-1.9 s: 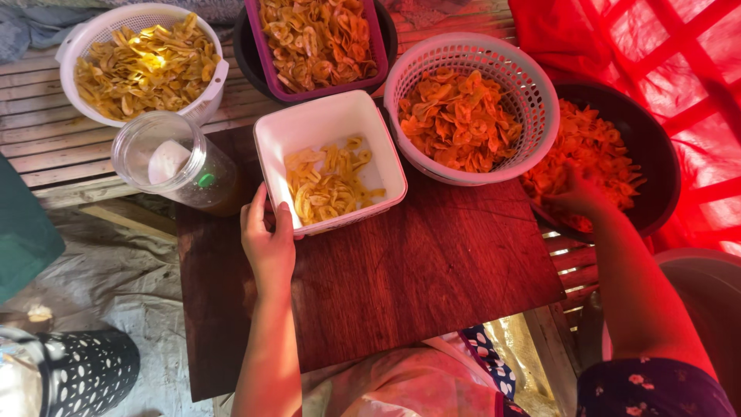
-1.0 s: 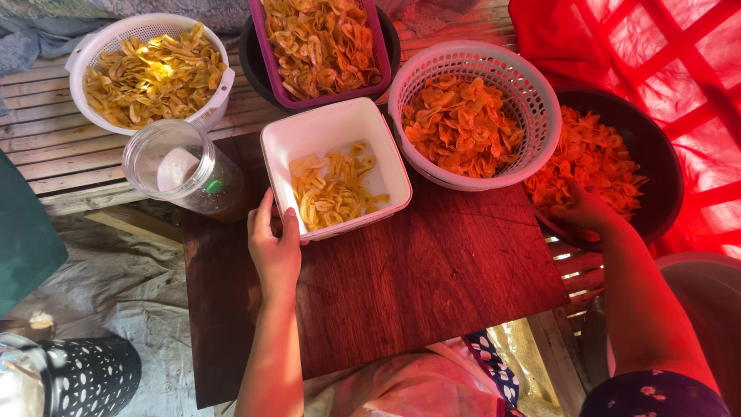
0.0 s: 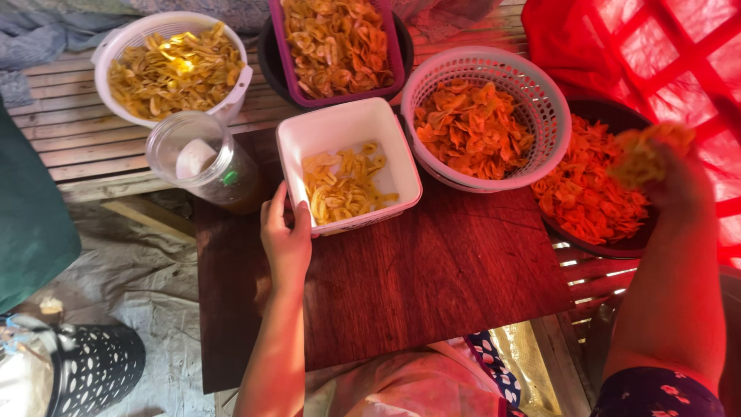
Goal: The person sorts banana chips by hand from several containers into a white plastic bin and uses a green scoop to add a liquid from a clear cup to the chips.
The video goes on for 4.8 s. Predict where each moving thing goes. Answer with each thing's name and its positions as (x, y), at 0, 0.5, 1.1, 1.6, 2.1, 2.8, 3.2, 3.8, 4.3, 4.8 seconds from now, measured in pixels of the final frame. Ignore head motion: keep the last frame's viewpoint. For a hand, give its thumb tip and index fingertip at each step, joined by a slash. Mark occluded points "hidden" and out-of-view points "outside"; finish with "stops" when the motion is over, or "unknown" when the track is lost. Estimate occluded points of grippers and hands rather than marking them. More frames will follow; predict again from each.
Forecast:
handful of banana chips: (648, 154) (351, 141) hidden hidden hidden hidden hidden hidden hidden hidden
clear plastic jar: (217, 174) (217, 174) (217, 174) (217, 174) (251, 185) (257, 180) stops
clear round jar lid: (190, 149) (190, 149) (192, 149) (201, 131) hidden hidden hidden hidden hidden hidden
green plastic scoop: (229, 177) (229, 177) (229, 177) (229, 177) (247, 176) (274, 175) (299, 162) (375, 155) (282, 154) (270, 172)
left hand: (304, 203)/(290, 182) (305, 216)/(288, 192) (207, 198)/(182, 179) (174, 151)/(172, 148) (217, 151)/(218, 162) (225, 146)/(227, 153) (225, 145)/(223, 148) (228, 148)/(225, 138) stops
right hand: (655, 141)/(661, 128) (349, 161)/(343, 116) (351, 162)/(341, 149) (210, 161)/(200, 156) (257, 187)/(260, 187) (305, 159)/(304, 161) (353, 154)/(345, 161) (427, 178)/(413, 155) (331, 140)/(322, 131) (275, 159)/(272, 165)

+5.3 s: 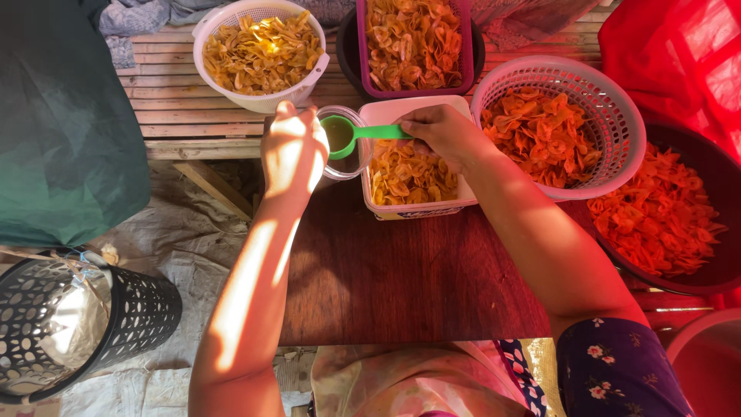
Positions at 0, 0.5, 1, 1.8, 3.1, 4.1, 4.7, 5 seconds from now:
white square plastic bin: (420, 158) (420, 158) (420, 158) (420, 158) (420, 158) (407, 162) (398, 162) (401, 147)
clear plastic jar: (333, 152) (335, 152) (334, 151) (333, 150) (319, 151) (282, 149) stops
green plastic scoop: (355, 133) (439, 140) (417, 108) (342, 141) (343, 131) (287, 162) stops
left hand: (315, 121)/(314, 111) (312, 123)/(312, 110) (314, 121)/(313, 110) (317, 117)/(316, 110) (299, 114)/(296, 113) (357, 171)/(358, 166) (347, 176)/(344, 161) (342, 172)/(344, 157)
right hand: (405, 124)/(395, 129) (487, 139)/(479, 138) (477, 106)/(467, 99) (367, 126)/(361, 128) (378, 122)/(373, 109) (450, 172)/(468, 140) (460, 173)/(468, 135) (464, 175)/(470, 135)

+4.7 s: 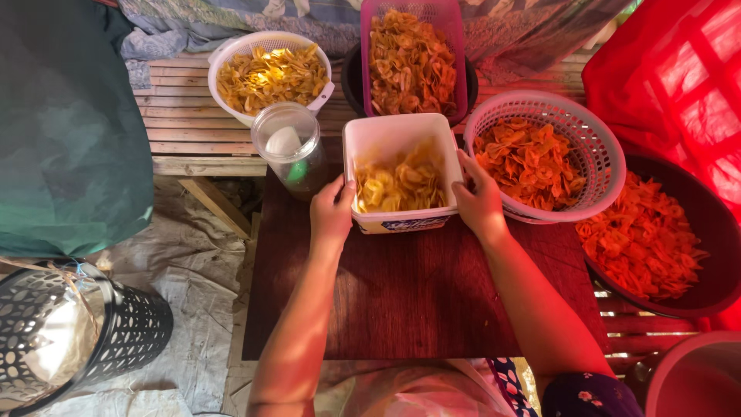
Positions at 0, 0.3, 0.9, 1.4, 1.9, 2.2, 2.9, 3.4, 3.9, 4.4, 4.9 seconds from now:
white square plastic bin: (401, 171) (403, 157) (397, 157) (401, 165) (400, 165) (405, 167) (408, 171) (411, 168) (408, 172) (408, 157) (408, 155)
right hand: (459, 184)/(466, 148) (462, 185)/(468, 148) (457, 187)/(461, 151) (460, 192)/(463, 157) (460, 191)/(462, 155) (462, 193)/(465, 156) (466, 198)/(470, 161) (468, 198)/(475, 161) (466, 204)/(473, 167) (466, 197)/(475, 155) (467, 201)/(476, 149)

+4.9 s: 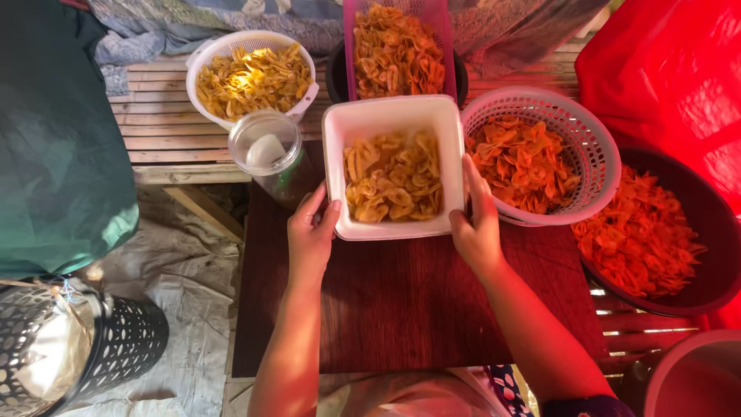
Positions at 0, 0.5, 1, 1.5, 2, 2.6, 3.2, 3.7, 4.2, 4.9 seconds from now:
white square plastic bin: (395, 167) (393, 163) (393, 163) (388, 169) (389, 182) (390, 164) (390, 173) (388, 175) (389, 173) (392, 179)
right hand: (459, 211)/(466, 158) (460, 203)/(463, 151) (453, 196)/(456, 150) (451, 205)/(453, 160) (453, 211)/(454, 169) (455, 201)/(457, 157) (454, 203)/(453, 161) (452, 207)/(452, 166) stops

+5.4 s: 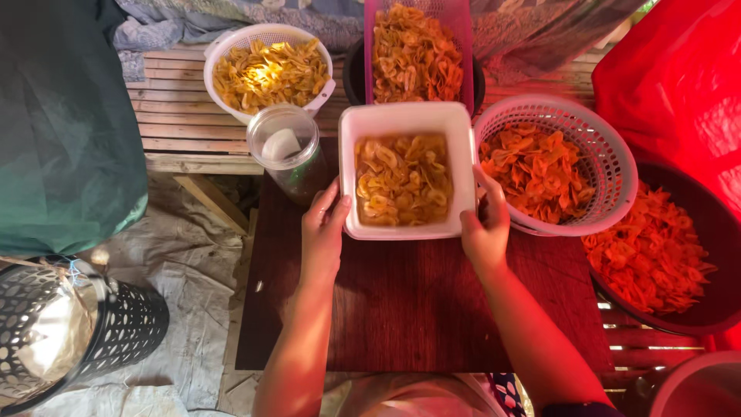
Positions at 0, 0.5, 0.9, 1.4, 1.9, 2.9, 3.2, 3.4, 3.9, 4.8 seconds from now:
white square plastic bin: (409, 170) (409, 167) (404, 186) (408, 178) (408, 179) (407, 178) (411, 169) (405, 184) (405, 176) (403, 174)

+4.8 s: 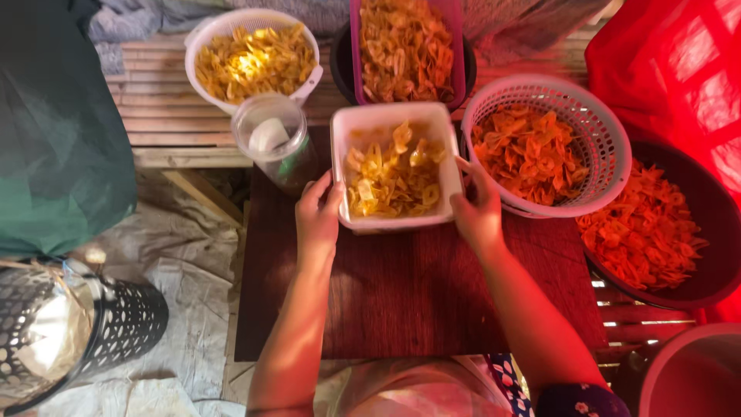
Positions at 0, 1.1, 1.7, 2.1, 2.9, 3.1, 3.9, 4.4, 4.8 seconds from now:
right hand: (459, 201)/(460, 167) (462, 198)/(467, 163) (457, 197)/(458, 162) (461, 198)/(467, 160) (459, 198)/(464, 162) (460, 196)/(467, 161) (457, 200)/(459, 164) (456, 202)/(458, 166) (461, 193)/(464, 151)

